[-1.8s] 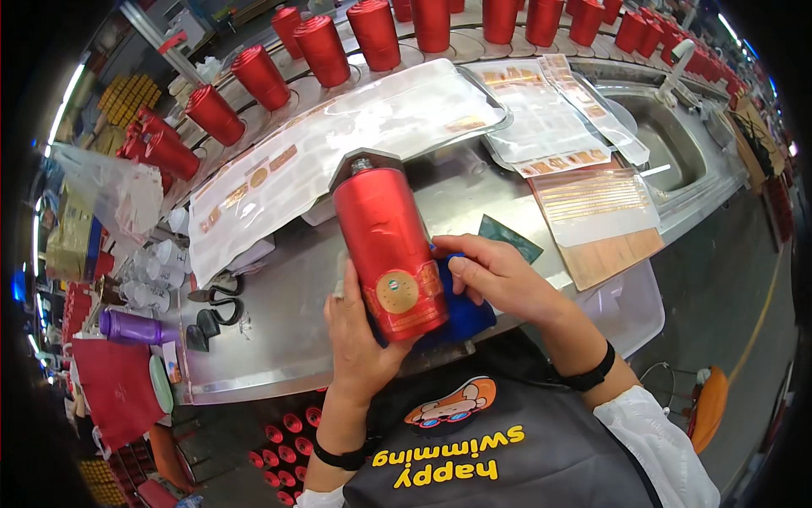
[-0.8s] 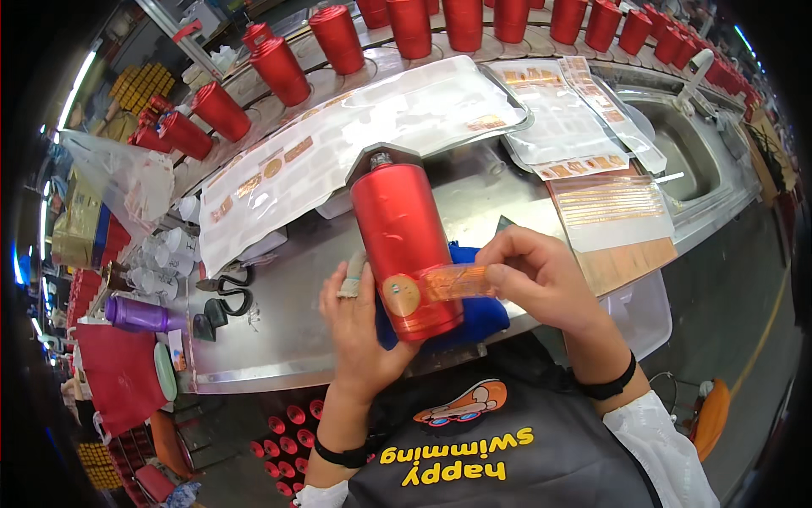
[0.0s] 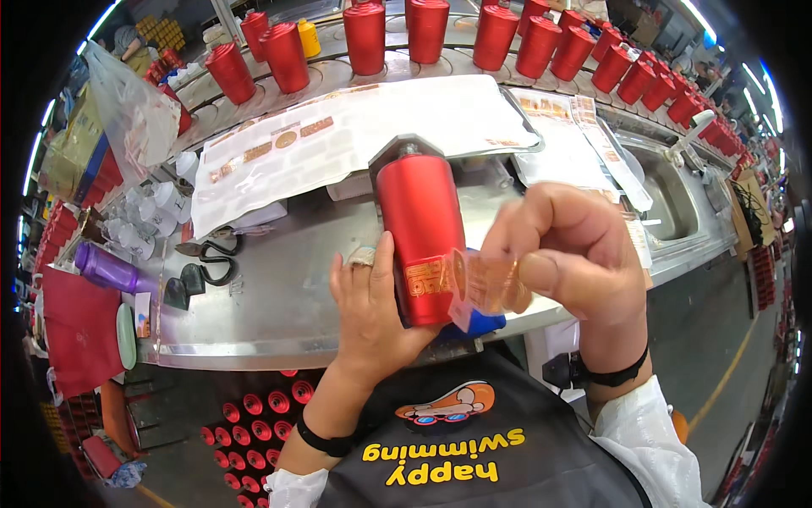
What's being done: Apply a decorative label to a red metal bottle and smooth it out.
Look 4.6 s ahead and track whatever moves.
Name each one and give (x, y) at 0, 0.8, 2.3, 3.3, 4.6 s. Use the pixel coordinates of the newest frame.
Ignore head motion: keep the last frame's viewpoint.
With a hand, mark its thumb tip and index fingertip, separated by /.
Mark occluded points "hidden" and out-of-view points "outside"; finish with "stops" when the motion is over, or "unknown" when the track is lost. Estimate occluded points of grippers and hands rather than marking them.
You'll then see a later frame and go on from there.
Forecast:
red metal bottle: (424, 236) (390, 244) (431, 262) (414, 241) (426, 218)
gold decorative label strip: (462, 277) (655, 141) hidden (577, 181) (483, 294)
left hand: (441, 311)/(391, 240) (411, 324)/(358, 258) (441, 336)/(392, 266) (436, 317)/(391, 248) (450, 307)/(443, 281)
right hand: (528, 268)/(515, 264) (678, 156)/(678, 160) (646, 222)/(648, 221) (614, 144)/(611, 144) (530, 273)/(531, 271)

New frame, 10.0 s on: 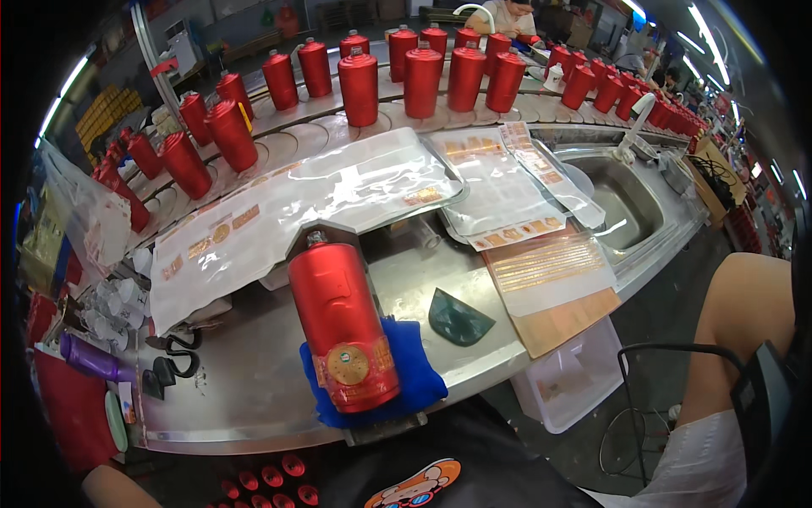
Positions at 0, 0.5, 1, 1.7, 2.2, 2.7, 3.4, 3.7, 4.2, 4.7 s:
red metal bottle: (341, 324) (341, 324) (341, 324) (341, 323) (342, 324) (340, 321) (358, 314) (371, 316) (346, 323) (341, 324)
dark green scraper: (458, 319) (458, 319) (458, 319) (458, 319) (458, 319) (449, 310) (476, 290) (478, 329) (429, 343) (416, 345)

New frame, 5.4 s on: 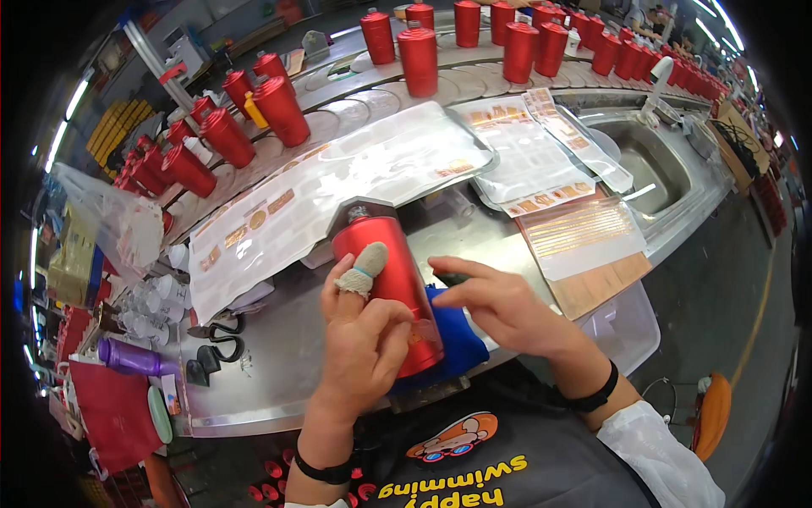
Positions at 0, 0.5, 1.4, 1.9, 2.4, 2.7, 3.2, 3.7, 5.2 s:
red metal bottle: (391, 290) (397, 288) (378, 284) (394, 313) (384, 296) stops
gold decorative label strip: (420, 331) (400, 331) (330, 352) (330, 339) (349, 215) (332, 155) (373, 166) (333, 209) (405, 333)
dark green scraper: (449, 278) hidden hidden (361, 275) (368, 87) (451, 91) (437, 102) (410, 124) hidden
left hand: (401, 324)/(404, 313) (415, 365)/(359, 311) (410, 362)/(352, 305) (422, 364)/(351, 310) (285, 220)/(337, 170) (304, 192)/(321, 189) (295, 192)/(291, 201) (327, 225)/(346, 200) (371, 342)/(363, 350)
right hand: (464, 307)/(442, 297) (450, 317)/(454, 314) (360, 341)/(369, 329) (335, 304)/(346, 302) (324, 151)/(340, 145) (378, 83)/(390, 91) (412, 136)/(417, 131) (373, 161)/(386, 147) (466, 310)/(469, 309)

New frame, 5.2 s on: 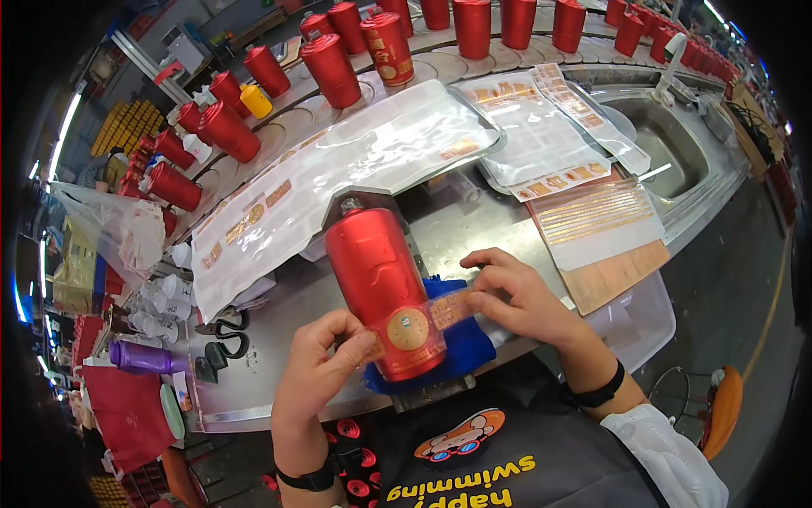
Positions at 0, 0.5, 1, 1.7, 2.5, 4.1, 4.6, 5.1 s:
left hand: (371, 339)/(364, 347) (370, 337)/(362, 346) (371, 336)/(363, 345) (386, 366)/(351, 319) (383, 355)/(345, 305) (411, 345)/(345, 284) (413, 342)/(345, 284) (418, 360)/(350, 299)
right hand: (473, 302)/(477, 300) (468, 302)/(475, 298) (469, 302)/(476, 298) (454, 360)/(436, 309) (449, 358)/(433, 338) (447, 358)/(429, 325) (455, 354)/(442, 320) (458, 384)/(445, 375)

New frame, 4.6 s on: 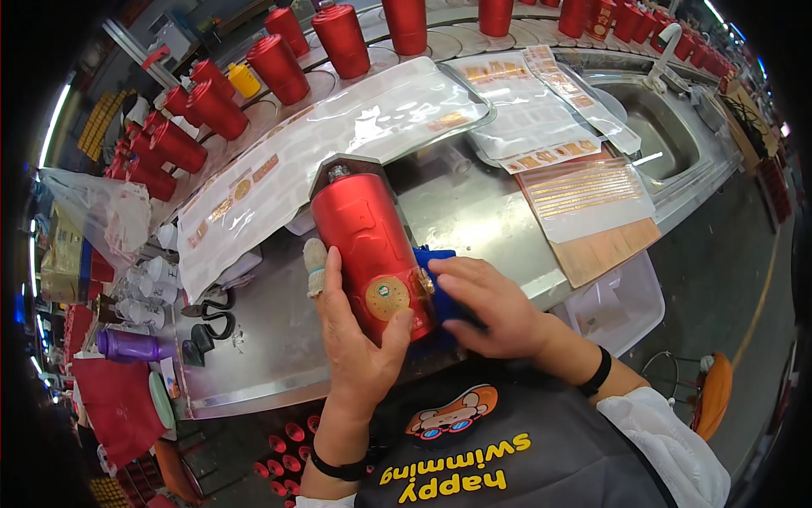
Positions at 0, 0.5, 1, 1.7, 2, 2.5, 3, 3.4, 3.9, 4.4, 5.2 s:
dark green scraper: hidden (418, 342) (413, 366) (437, 273) hidden hidden hidden hidden hidden hidden hidden
left hand: (402, 313)/(333, 253) (407, 333)/(337, 269) (405, 329)/(339, 268) (424, 330)/(337, 267) (367, 320)/(336, 260) unknown
right hand: (446, 325)/(432, 288) (450, 355)/(437, 345) (443, 366)/(423, 354) (455, 301)/(415, 278) (429, 299)/(420, 242) (395, 300)/(416, 217) (398, 301)/(415, 216) (403, 289)/(414, 218) (413, 278)/(420, 217) (415, 276)/(418, 216) unknown

